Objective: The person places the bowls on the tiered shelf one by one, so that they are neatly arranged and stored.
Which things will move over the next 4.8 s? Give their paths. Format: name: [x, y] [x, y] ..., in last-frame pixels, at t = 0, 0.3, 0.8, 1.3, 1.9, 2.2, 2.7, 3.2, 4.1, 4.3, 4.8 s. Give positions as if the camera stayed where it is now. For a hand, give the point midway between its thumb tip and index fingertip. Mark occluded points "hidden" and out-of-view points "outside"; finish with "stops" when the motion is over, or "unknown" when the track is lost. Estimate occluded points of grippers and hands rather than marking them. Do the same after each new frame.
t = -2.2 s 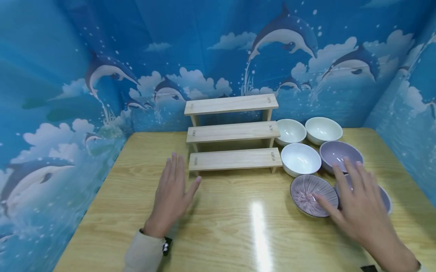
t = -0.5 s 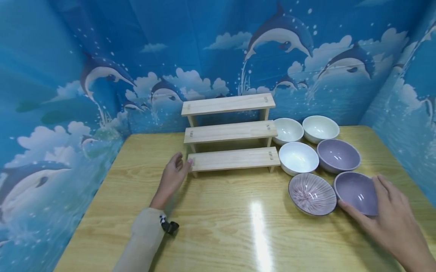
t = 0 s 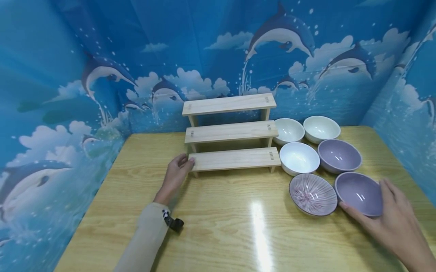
plain purple bowl: [360, 194] [360, 194] [360, 194] [361, 194] [366, 194] [371, 191] [366, 182] [334, 168] [266, 141] [253, 134] [227, 122]
right hand: [364, 193] [363, 195] [363, 196] [366, 196] [367, 197] [370, 195] [361, 186] [332, 170] [267, 142] [254, 134] [229, 123]

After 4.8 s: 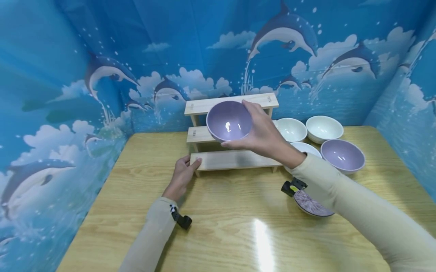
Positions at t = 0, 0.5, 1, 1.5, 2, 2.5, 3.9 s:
plain purple bowl: [229, 122] [211, 112] [208, 102] [206, 97] [204, 95] stops
right hand: [231, 122] [215, 113] [210, 102] [210, 96] [208, 92] [208, 91] [213, 91]

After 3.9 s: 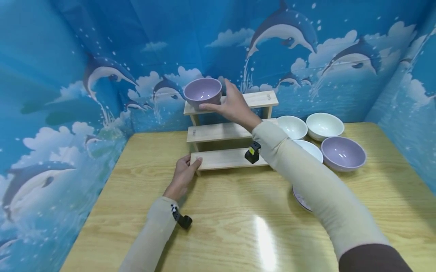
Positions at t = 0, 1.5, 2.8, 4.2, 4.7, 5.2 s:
striped purple and white bowl: [304, 199] [304, 199] [304, 199] [315, 192] stops
right hand: [212, 90] [273, 116] [323, 171] [319, 192] stops

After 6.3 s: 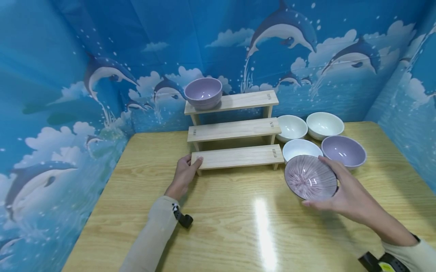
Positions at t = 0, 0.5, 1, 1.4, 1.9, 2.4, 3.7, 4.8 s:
striped purple and white bowl: [311, 178] [304, 162] [294, 141] [285, 128] [278, 115] [270, 104] [257, 88] [257, 87]
right hand: [313, 179] [305, 162] [297, 141] [287, 127] [278, 113] [271, 102] [259, 85] [259, 80]

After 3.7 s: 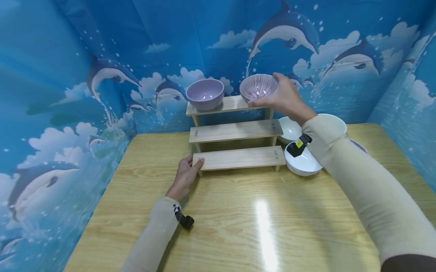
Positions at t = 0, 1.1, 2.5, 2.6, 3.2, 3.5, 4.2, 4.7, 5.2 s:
right hand: [261, 86] [261, 82] [282, 85] [288, 87] [318, 103] [331, 114] [348, 135] [354, 144] [353, 151]

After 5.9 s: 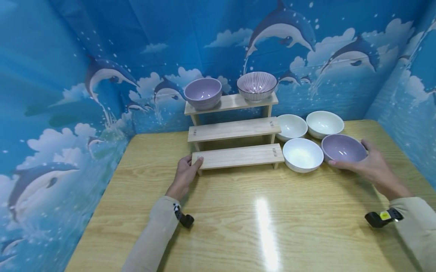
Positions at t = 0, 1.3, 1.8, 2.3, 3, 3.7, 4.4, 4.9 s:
plain purple bowl: [344, 151] [348, 150] [353, 145] [348, 140] [318, 135] [282, 133] [255, 133] [241, 132]
right hand: [346, 151] [351, 151] [355, 146] [347, 141] [323, 134] [285, 132] [259, 133] [244, 133]

